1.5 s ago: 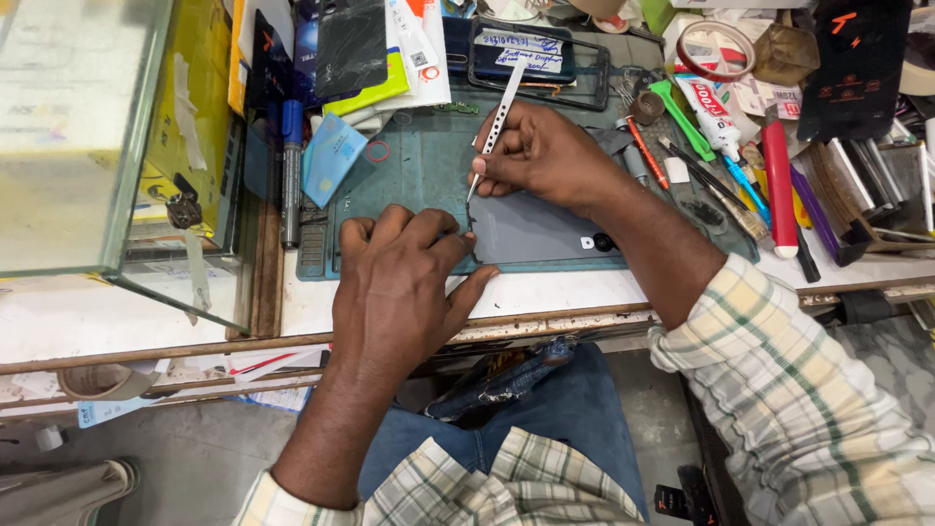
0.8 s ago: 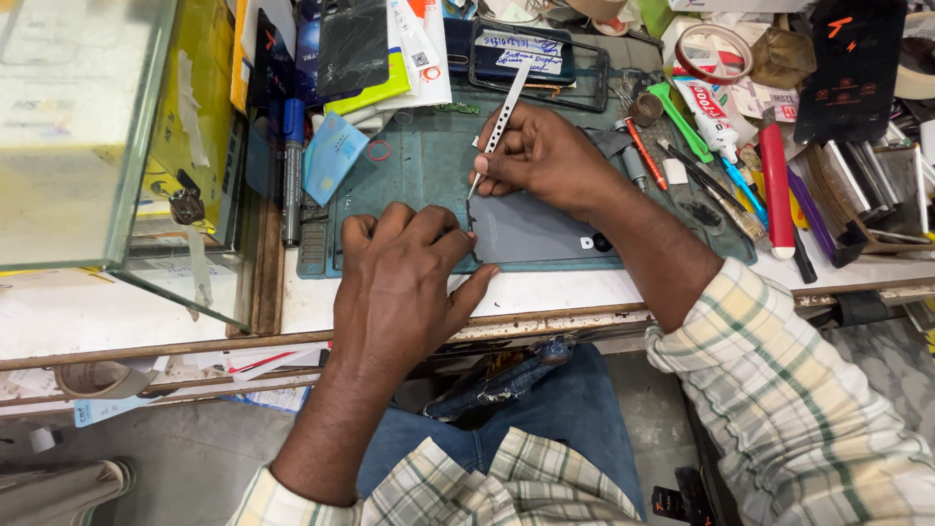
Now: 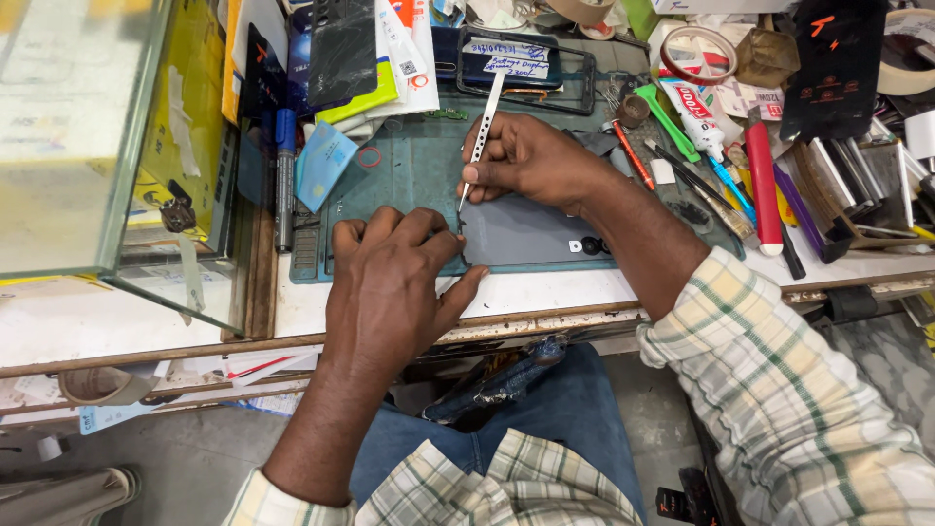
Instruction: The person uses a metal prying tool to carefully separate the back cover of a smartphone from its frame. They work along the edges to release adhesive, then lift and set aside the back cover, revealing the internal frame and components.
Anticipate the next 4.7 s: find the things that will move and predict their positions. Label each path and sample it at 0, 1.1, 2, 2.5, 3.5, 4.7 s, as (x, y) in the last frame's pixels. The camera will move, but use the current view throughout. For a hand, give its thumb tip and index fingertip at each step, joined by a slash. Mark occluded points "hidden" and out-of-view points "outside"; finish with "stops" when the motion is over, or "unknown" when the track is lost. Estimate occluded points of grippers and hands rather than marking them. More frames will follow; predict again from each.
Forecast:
metal tweezers with perforated handle: (481, 139) (491, 138) (490, 138) (495, 137) (489, 147) (498, 130)
left hand: (478, 274)/(451, 249) (433, 238)/(423, 242) (463, 257)/(426, 235) (461, 260)/(425, 235) (461, 246)/(433, 215) (393, 216)/(388, 199)
right hand: (466, 172)/(467, 161) (473, 163)/(476, 159) (473, 170)/(477, 152) (474, 164)/(482, 149) (470, 176)/(474, 155) (472, 157)/(481, 132)

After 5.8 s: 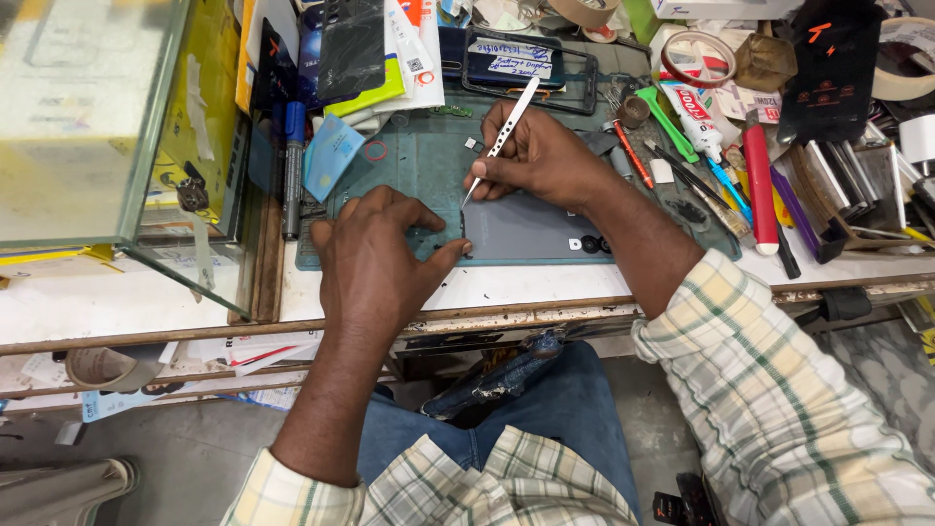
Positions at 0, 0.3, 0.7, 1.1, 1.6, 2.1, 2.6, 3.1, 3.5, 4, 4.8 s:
right hand: (478, 163)/(491, 148) (476, 174)/(489, 158) (480, 174)/(492, 158) (484, 158)/(498, 142) (477, 173)/(491, 154) (478, 174)/(491, 157) (477, 171)/(493, 157) (479, 168)/(494, 154) (475, 183)/(487, 165) (476, 168)/(491, 155) (476, 176)/(489, 160)

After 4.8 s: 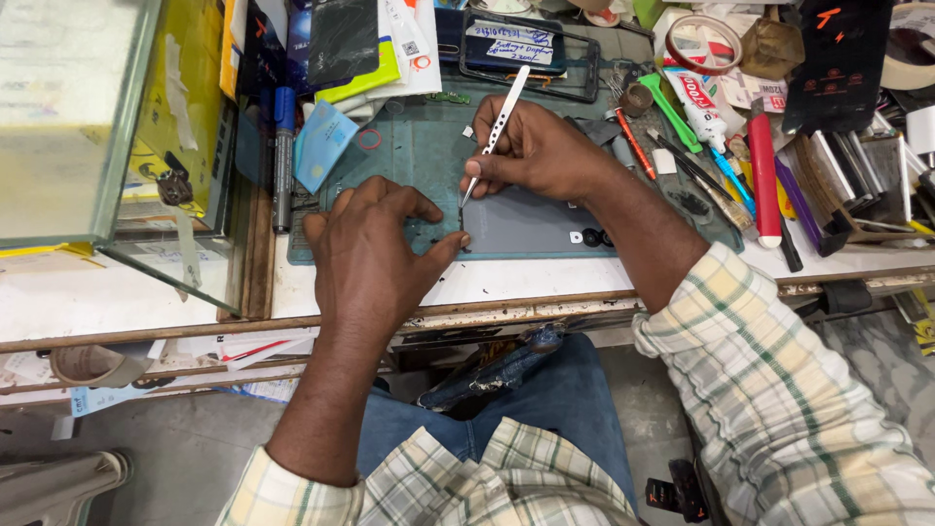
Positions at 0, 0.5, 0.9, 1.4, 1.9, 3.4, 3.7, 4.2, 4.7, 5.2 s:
left hand: (459, 246)/(430, 222) (459, 247)/(430, 223) (457, 247)/(430, 220) (458, 247)/(431, 221) (460, 248)/(434, 222) (459, 224)/(449, 217) (446, 209)/(451, 214) (411, 212)/(391, 221) (439, 208)/(429, 217) (454, 241)/(412, 216)
right hand: (471, 164)/(485, 148) (470, 175)/(480, 155) (469, 173)/(479, 156) (468, 163)/(483, 145) (471, 170)/(484, 153) (471, 157)/(488, 142) (471, 153)/(490, 140) (468, 151)/(484, 136) (469, 147)/(481, 134) (471, 160)/(477, 130)

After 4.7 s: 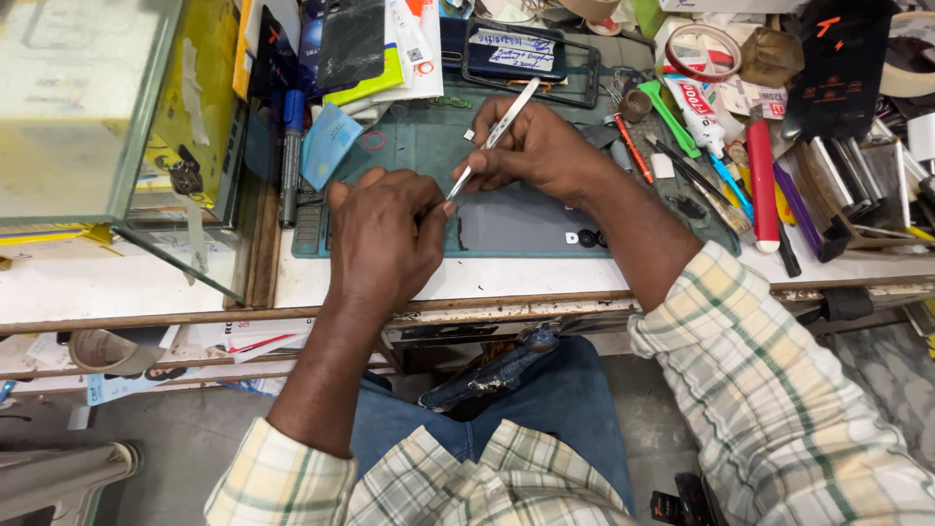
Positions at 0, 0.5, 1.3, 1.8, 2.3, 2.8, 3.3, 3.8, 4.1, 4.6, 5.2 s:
left hand: (443, 208)/(433, 217) (456, 240)/(416, 216) stops
right hand: (474, 151)/(485, 139) (475, 164)/(482, 135) (475, 166)/(491, 151) (476, 168)/(490, 150) (478, 160)/(493, 144) (478, 167)/(492, 147) (479, 169)/(493, 145) (478, 173)/(493, 149) (478, 172)/(492, 148) (479, 156)/(493, 136) (481, 172)/(493, 146)

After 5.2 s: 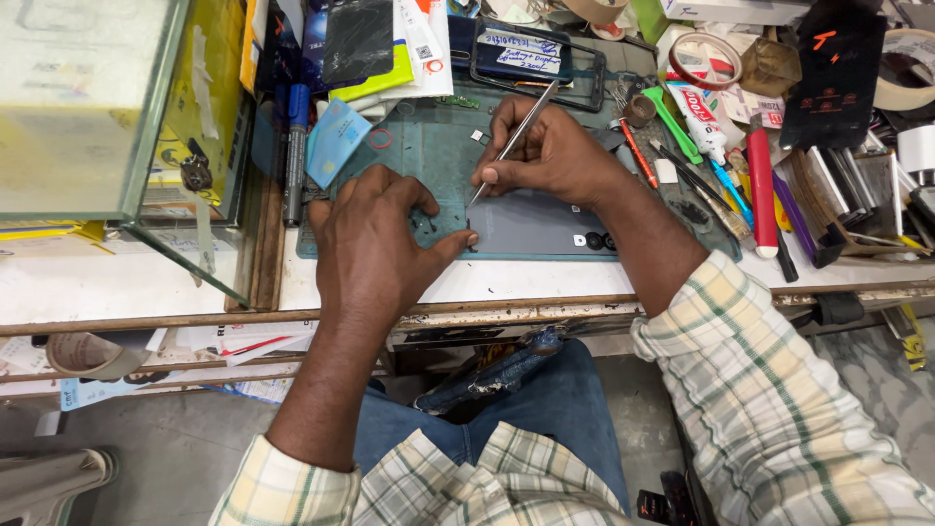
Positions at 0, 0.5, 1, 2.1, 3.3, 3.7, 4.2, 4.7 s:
left hand: (468, 244)/(426, 215) (468, 245)/(426, 215) (469, 246)/(427, 215) (464, 223)/(441, 208) (456, 250)/(458, 208) (454, 247)/(465, 208) (478, 286)/(463, 206) (479, 273)/(465, 205)
right hand: (487, 172)/(500, 146) (486, 173)/(501, 150) (489, 177)/(505, 155) (483, 172)/(497, 146) (483, 168)/(489, 168) stops

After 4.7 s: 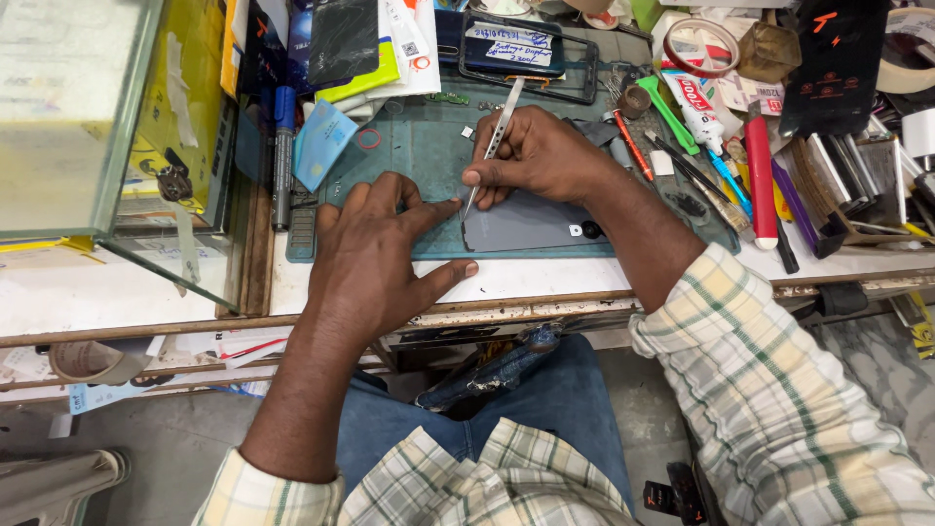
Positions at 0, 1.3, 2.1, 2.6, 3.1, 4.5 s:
left hand: (469, 275)/(452, 207) (465, 268)/(451, 208) (464, 269)/(449, 210) (455, 244)/(451, 222) (450, 234)/(448, 230) (444, 246)/(441, 241)
right hand: (470, 174)/(481, 174) (469, 180)/(479, 180) (471, 183)/(480, 185) (469, 177)/(477, 178) (470, 171)/(481, 175) (470, 150)/(489, 158)

